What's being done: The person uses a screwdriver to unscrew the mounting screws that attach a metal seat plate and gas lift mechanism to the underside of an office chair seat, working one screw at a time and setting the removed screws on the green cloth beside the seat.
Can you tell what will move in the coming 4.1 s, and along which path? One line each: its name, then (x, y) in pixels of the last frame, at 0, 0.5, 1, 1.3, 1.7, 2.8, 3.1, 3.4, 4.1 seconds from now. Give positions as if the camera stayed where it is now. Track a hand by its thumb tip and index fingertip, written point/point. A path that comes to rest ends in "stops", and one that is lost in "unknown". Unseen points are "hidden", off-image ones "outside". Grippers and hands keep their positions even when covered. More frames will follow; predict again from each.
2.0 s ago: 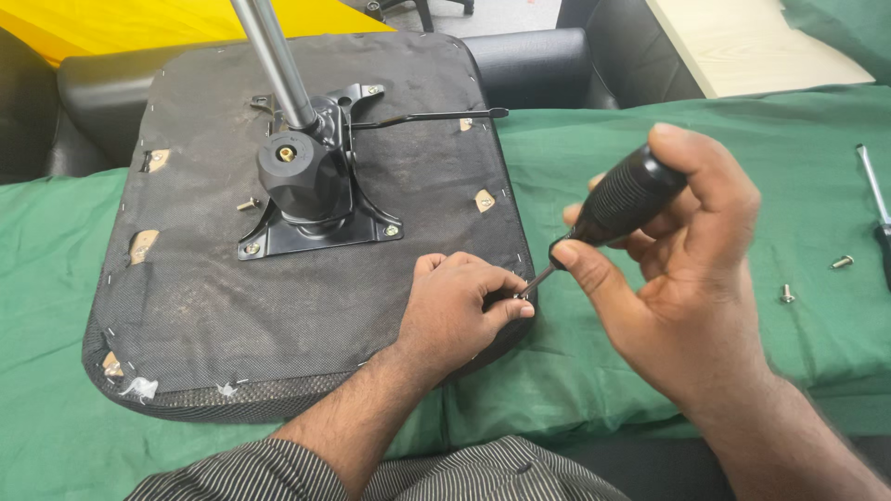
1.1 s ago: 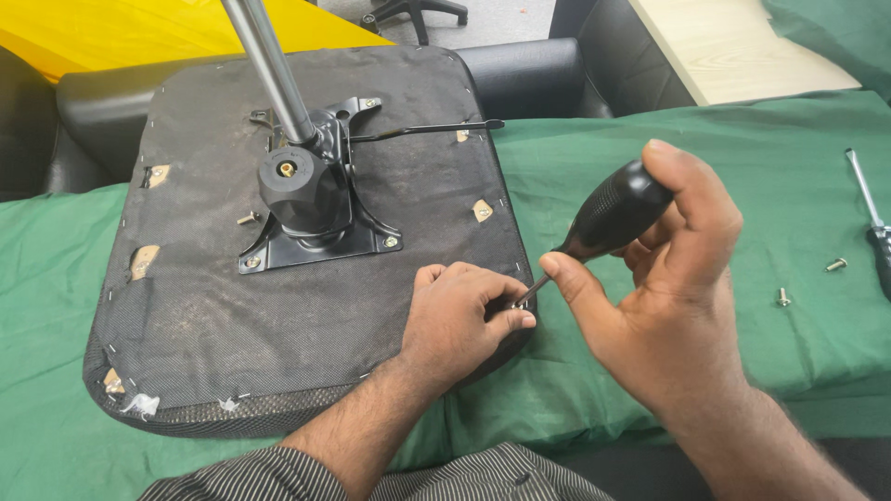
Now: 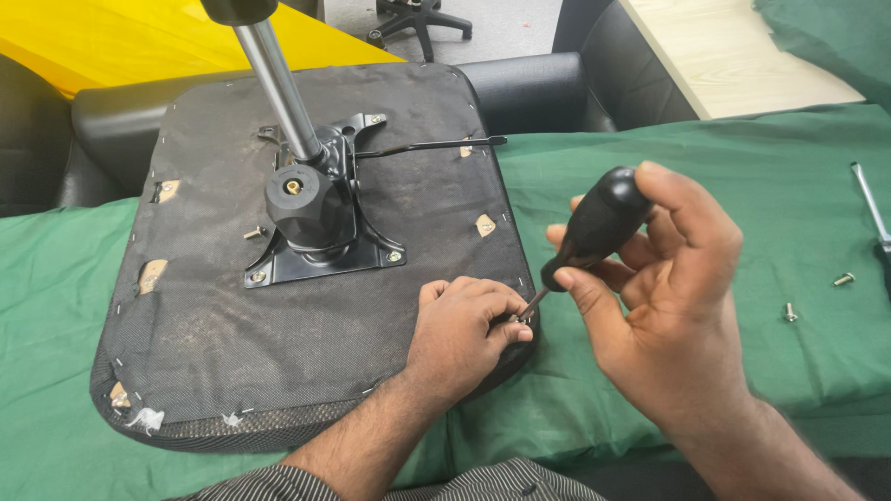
right hand: (565, 281)/(650, 190) (567, 270)/(655, 174) (575, 279)/(669, 194) (595, 283)/(672, 188) (582, 287)/(669, 180) (560, 281)/(653, 181) (568, 285)/(638, 188) (565, 293)/(638, 182) (547, 276)/(634, 185)

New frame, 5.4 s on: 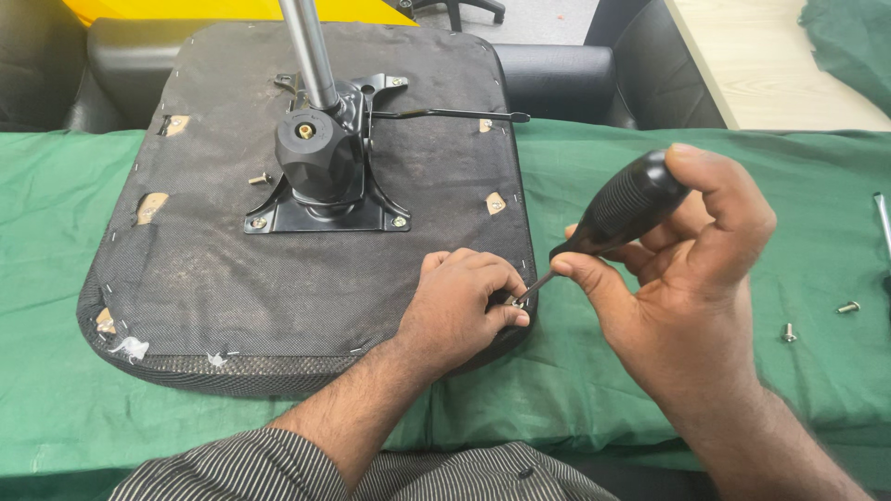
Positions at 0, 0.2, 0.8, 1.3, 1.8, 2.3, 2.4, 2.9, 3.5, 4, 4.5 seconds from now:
black-handled screwdriver: (610, 218) (613, 213) (601, 214) (607, 224) (614, 231) (620, 247) (619, 247) (621, 253) (618, 248) stops
left hand: (530, 323)/(518, 298) (529, 323)/(517, 298) (530, 318)/(514, 296) (524, 317)/(530, 284) (522, 312)/(534, 284) (533, 332)/(530, 277) (527, 321)/(528, 285) (513, 309)/(535, 263) (504, 307)/(539, 286) (529, 323)/(534, 286) (515, 309)/(538, 278)
right hand: (566, 257)/(676, 155) (573, 269)/(676, 157) (575, 263)/(665, 164) (570, 261)/(678, 174) (576, 265)/(679, 175) (571, 257)/(661, 174) (569, 258)/(659, 176) (571, 258)/(654, 178) (568, 252)/(646, 170) (572, 249)/(633, 177) (575, 247)/(636, 179)

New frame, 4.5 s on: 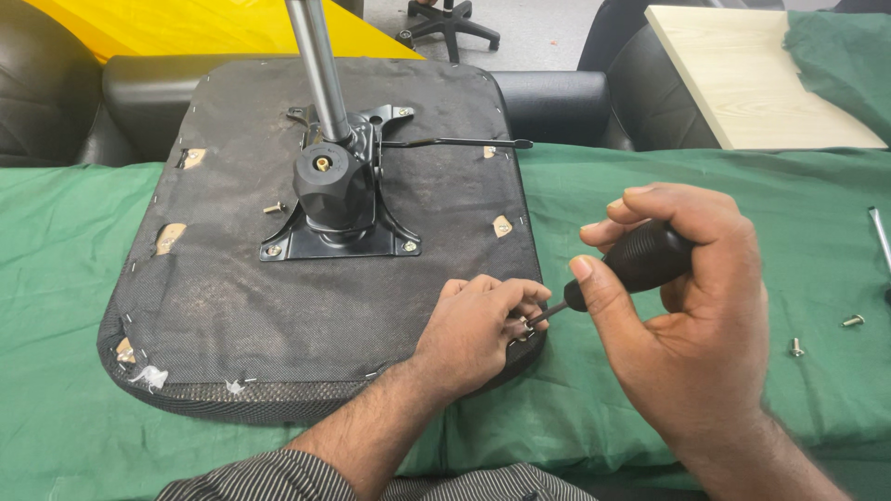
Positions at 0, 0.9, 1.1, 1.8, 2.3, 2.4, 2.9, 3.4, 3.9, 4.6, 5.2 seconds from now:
black-handled screwdriver: (625, 266) (629, 264) (630, 264) (633, 265) (615, 262) (610, 265) (603, 264) (604, 241) (606, 244) (605, 254) (610, 241)
left hand: (523, 327)/(545, 296) (537, 329)/(538, 300) (526, 325)/(548, 289) (529, 332)/(555, 303) (540, 334)/(539, 306) (539, 333)/(539, 306) (540, 336)/(540, 306) (538, 335)/(538, 309) stops
right hand: (583, 268)/(640, 204) (588, 266)/(654, 197) (591, 265)/(654, 196) (595, 262)/(652, 198) (572, 282)/(656, 211) (572, 296)/(646, 209) (571, 306)/(646, 204) (582, 296)/(653, 193) (588, 291)/(662, 198) (572, 290)/(662, 199) (601, 283)/(678, 203)

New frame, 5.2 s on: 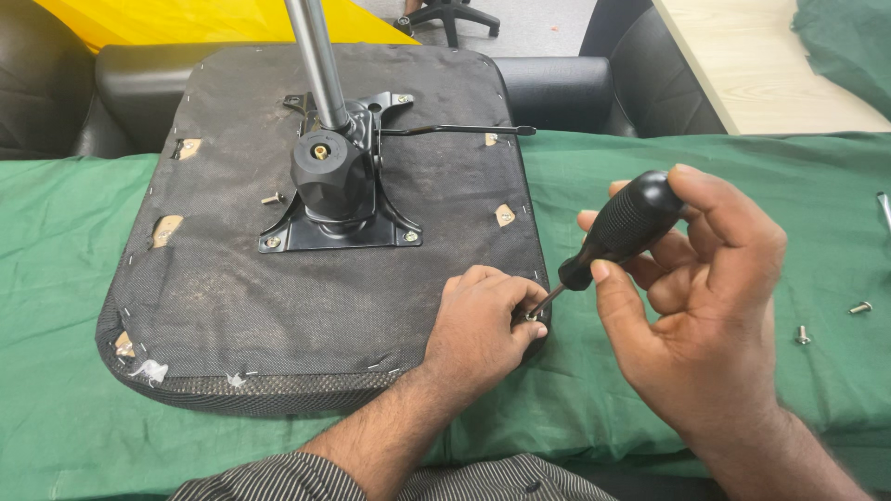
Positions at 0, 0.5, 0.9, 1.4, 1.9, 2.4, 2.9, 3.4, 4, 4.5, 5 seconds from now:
black-handled screwdriver: (615, 232) (622, 235) (631, 245) (624, 244) (627, 251) (628, 252) (625, 240) (624, 245) (623, 254) (630, 256) (627, 249)
left hand: (542, 329)/(542, 307) (542, 330)/(543, 305) (538, 339)/(545, 311) stops
right hand: (606, 276)/(688, 193) (614, 275)/(690, 191) (621, 283)/(703, 194) (606, 286)/(691, 193) (586, 286)/(690, 192) (583, 285)/(690, 197) (610, 285)/(696, 174) (602, 290)/(685, 196) (587, 293)/(693, 204) (591, 288)/(702, 211) (582, 288)/(689, 191)

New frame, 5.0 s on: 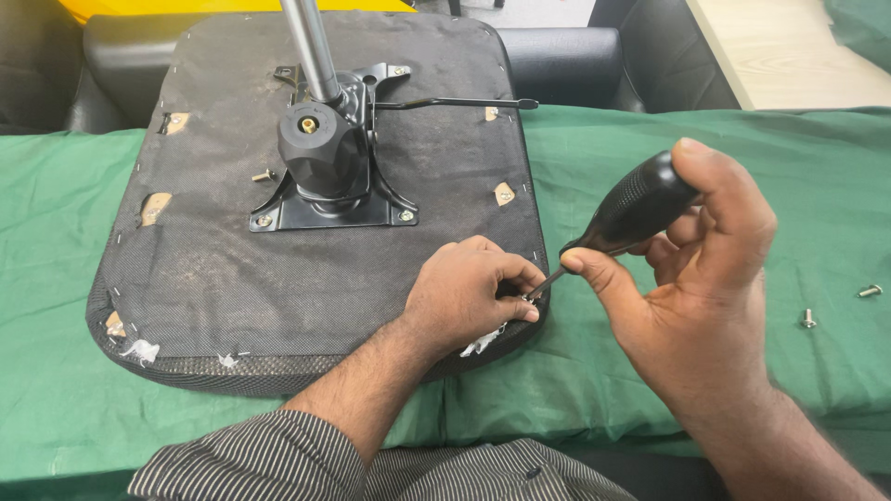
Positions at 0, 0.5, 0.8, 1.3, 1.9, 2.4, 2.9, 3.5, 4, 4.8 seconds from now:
black-handled screwdriver: (624, 217) (623, 211) (621, 212) (613, 215) (600, 217) (613, 217) (613, 207) (623, 210) (612, 212) (616, 215)
right hand: (577, 259)/(687, 152) (581, 259)/(692, 151) (574, 248)/(689, 142) (574, 261)/(682, 154) (570, 260)/(660, 156) (562, 261)/(673, 155) (592, 261)/(675, 164) (570, 251)/(678, 136) (582, 266)/(664, 155) (570, 261)/(666, 151)

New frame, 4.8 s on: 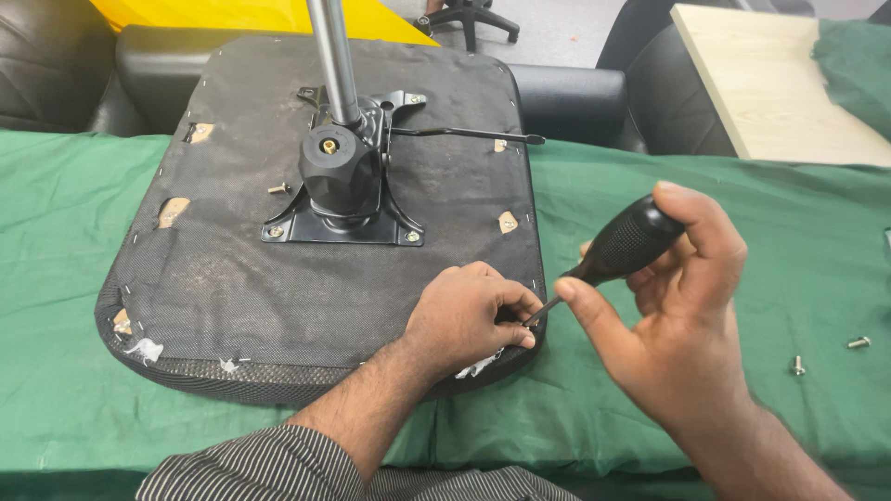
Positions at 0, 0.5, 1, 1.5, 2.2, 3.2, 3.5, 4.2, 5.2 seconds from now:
black-handled screwdriver: (615, 250) (618, 255) (605, 249) (610, 251) (618, 269) stops
left hand: (532, 346)/(533, 315) (534, 348)/(536, 317) (535, 348)/(535, 319) (540, 341)/(528, 314) (527, 329)/(546, 323) (554, 352)/(536, 313) (542, 334)/(532, 322) (550, 340)/(529, 322) (537, 330)/(536, 331)
right hand: (570, 291)/(664, 195) (595, 303)/(679, 207) (576, 292)/(651, 196) (585, 287)/(665, 194) (573, 277)/(654, 211) (584, 260)/(623, 210) (587, 257)/(622, 214) (594, 252)/(631, 208) (590, 255)/(630, 207)

